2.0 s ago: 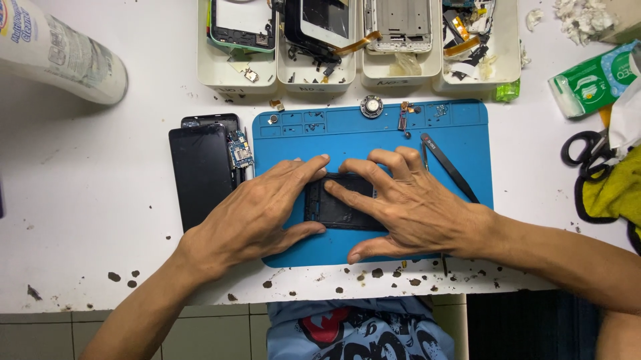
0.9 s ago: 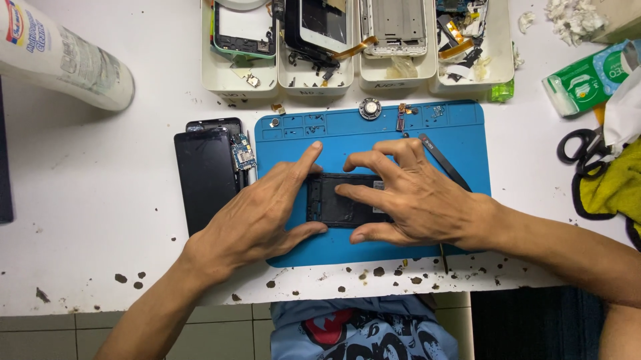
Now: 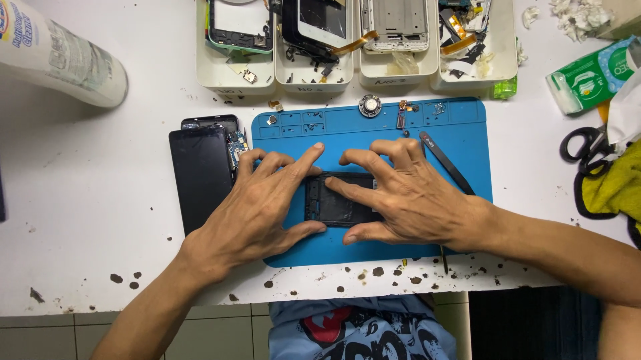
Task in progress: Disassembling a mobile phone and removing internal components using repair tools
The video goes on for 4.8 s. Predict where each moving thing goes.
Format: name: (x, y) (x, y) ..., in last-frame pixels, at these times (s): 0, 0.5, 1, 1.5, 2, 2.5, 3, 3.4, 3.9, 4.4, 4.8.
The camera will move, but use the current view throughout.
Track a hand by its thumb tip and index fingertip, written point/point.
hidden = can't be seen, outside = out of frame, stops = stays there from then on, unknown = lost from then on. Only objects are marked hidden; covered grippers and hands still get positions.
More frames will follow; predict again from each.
black phone midframe with white label: (364, 200) (364, 200) (364, 200) (364, 200) (364, 200) (364, 200) (364, 200) (364, 200) (364, 200) (352, 188) (354, 160)
left hand: (323, 230)/(318, 147) (323, 229)/(316, 150) (324, 226)/(316, 150) (323, 228)/(317, 159) (325, 227)/(317, 168) (324, 227)/(322, 172) (325, 227)/(322, 172) (326, 228)/(321, 170) (326, 229)/(324, 171) (321, 216)/(328, 159) (349, 183)/(349, 173)
right hand: (344, 245)/(331, 180) (342, 279)/(329, 194) (346, 301)/(330, 216) (370, 264)/(343, 211) (402, 271)/(379, 219) (402, 256)/(384, 203) (390, 242)/(370, 183) (371, 249)/(343, 182) (359, 252)/(334, 182) (381, 217)/(363, 157) (395, 186)/(425, 85)

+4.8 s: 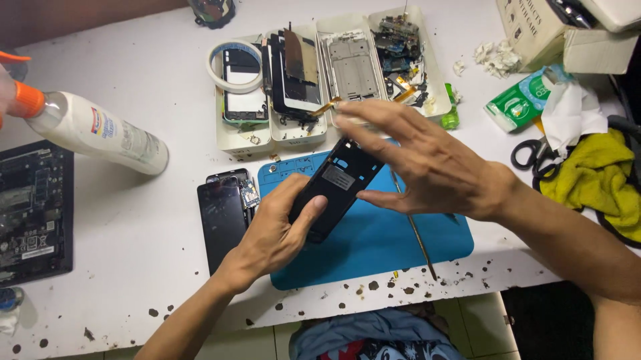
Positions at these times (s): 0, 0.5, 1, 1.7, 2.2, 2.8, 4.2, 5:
black phone midframe with white label: (333, 188) (334, 177) (339, 190) (336, 185) (339, 189) (340, 192) (333, 200) (343, 209)
left hand: (321, 198)/(324, 194) (323, 190)/(327, 161) (338, 225)/(324, 160) (343, 219)/(316, 159) (327, 205)/(314, 169) (330, 202)/(335, 193) (300, 210)/(319, 179) (335, 202)/(341, 193)
right hand: (359, 200)/(342, 123) (345, 193)/(357, 117) (347, 217)/(357, 121) (364, 195)/(353, 154) (362, 207)/(355, 164) (354, 203)/(346, 193) (350, 214)/(341, 177) (351, 197)/(353, 204)

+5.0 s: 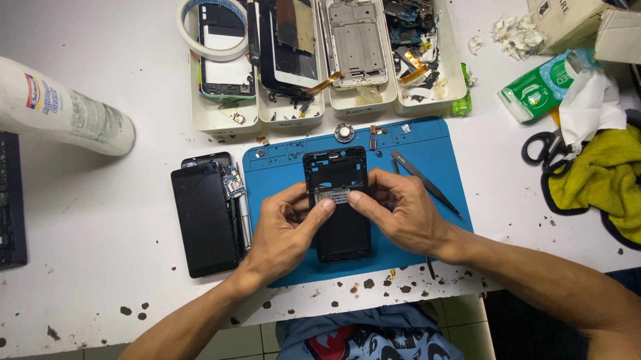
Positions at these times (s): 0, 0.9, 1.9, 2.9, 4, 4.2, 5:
black phone midframe with white label: (339, 204) (345, 198) (337, 191) (341, 196) (340, 207) (343, 209) (338, 206)
left hand: (332, 200)/(339, 189) (336, 221)/(339, 199) (327, 199)/(336, 191) (334, 222)/(340, 191) (323, 200)/(320, 218) (336, 206)/(335, 221) (318, 199)/(322, 210)
right hand: (350, 194)/(351, 201) (361, 185)/(359, 196) (353, 203)/(346, 187) (357, 206)/(348, 188) (352, 197)/(341, 193) stops

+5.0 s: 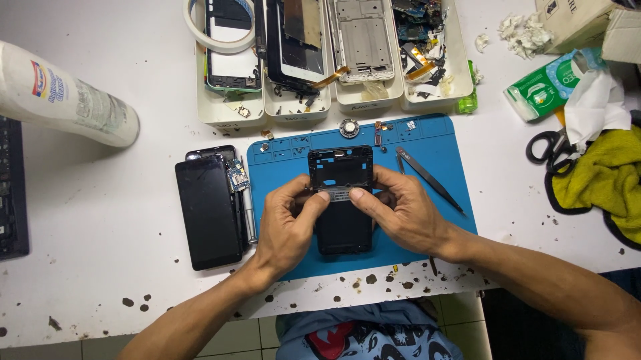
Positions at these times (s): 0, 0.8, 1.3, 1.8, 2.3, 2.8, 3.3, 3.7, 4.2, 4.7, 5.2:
black phone midframe with white label: (343, 201) (346, 200) (342, 200) (340, 203) (344, 202) (344, 203) (341, 200) (350, 185) (338, 173) (335, 173) (342, 172)
left hand: (322, 194)/(326, 205) (322, 200)/(331, 205) (320, 192)/(330, 205) (322, 191)/(323, 207) (330, 195)/(331, 208) (326, 195)/(328, 205) (321, 191)/(332, 195) (337, 200)/(340, 179) (326, 190)/(328, 169) (321, 216)/(326, 163) (328, 218)/(330, 157)
right hand: (354, 189)/(343, 187) (362, 186)/(348, 192) (362, 193)/(344, 191) (356, 199)/(338, 190) (369, 189)/(353, 195) (356, 194)/(350, 203) (359, 192)/(346, 195) (359, 188)/(352, 169) (358, 210)/(349, 181) (361, 211)/(343, 170) (365, 214)/(349, 172)

